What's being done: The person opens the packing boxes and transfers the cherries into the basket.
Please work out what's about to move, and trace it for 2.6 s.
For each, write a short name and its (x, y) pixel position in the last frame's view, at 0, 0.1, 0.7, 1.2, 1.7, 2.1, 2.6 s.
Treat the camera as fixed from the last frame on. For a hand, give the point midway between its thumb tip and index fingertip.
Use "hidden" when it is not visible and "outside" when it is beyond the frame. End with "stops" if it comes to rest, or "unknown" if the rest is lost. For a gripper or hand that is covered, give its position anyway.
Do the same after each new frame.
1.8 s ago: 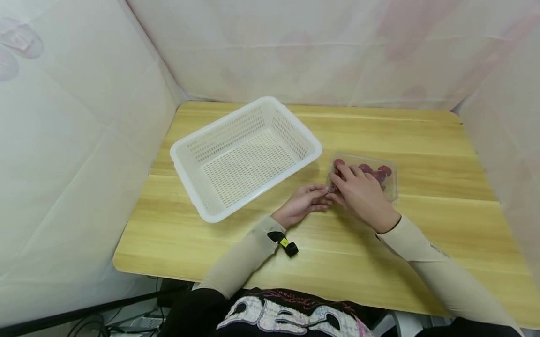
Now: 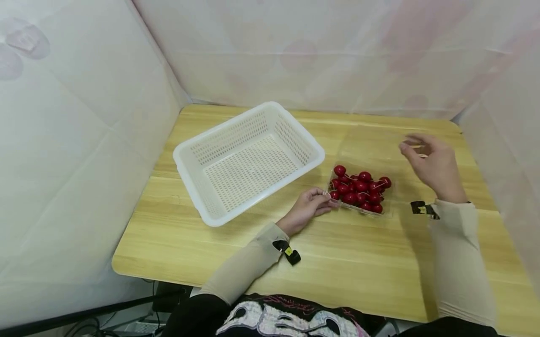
white plastic basket: (248, 163) (248, 163) (248, 163) (248, 163) (252, 158) (266, 155) hidden
left hand: (335, 199) (336, 199) (335, 201) (198, 154) (193, 173) (212, 173) unknown
right hand: (405, 143) (412, 143) (402, 164) stops

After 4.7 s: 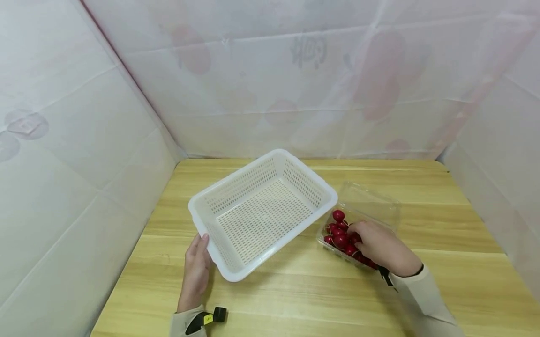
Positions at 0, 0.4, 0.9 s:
right hand: (357, 245) (362, 230) unknown

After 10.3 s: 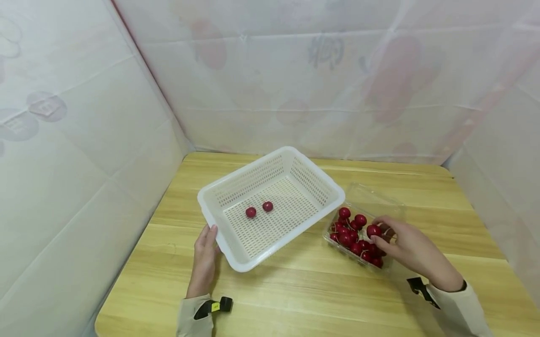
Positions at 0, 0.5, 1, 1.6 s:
pair of red cherries: (375, 231) (370, 217) (365, 199) hidden
right hand: (377, 235) (373, 220) (367, 203) unknown

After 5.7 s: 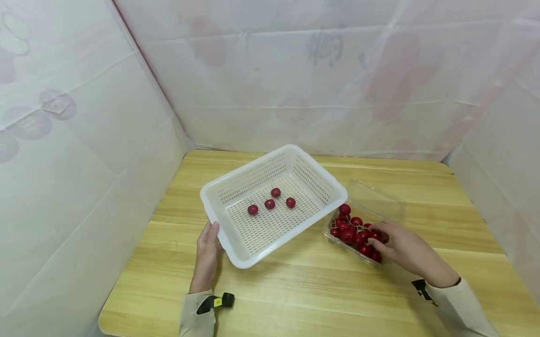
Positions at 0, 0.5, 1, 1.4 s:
red cherry: (377, 235) (385, 207) (369, 173) hidden
right hand: (375, 238) (387, 209) (366, 172) unknown

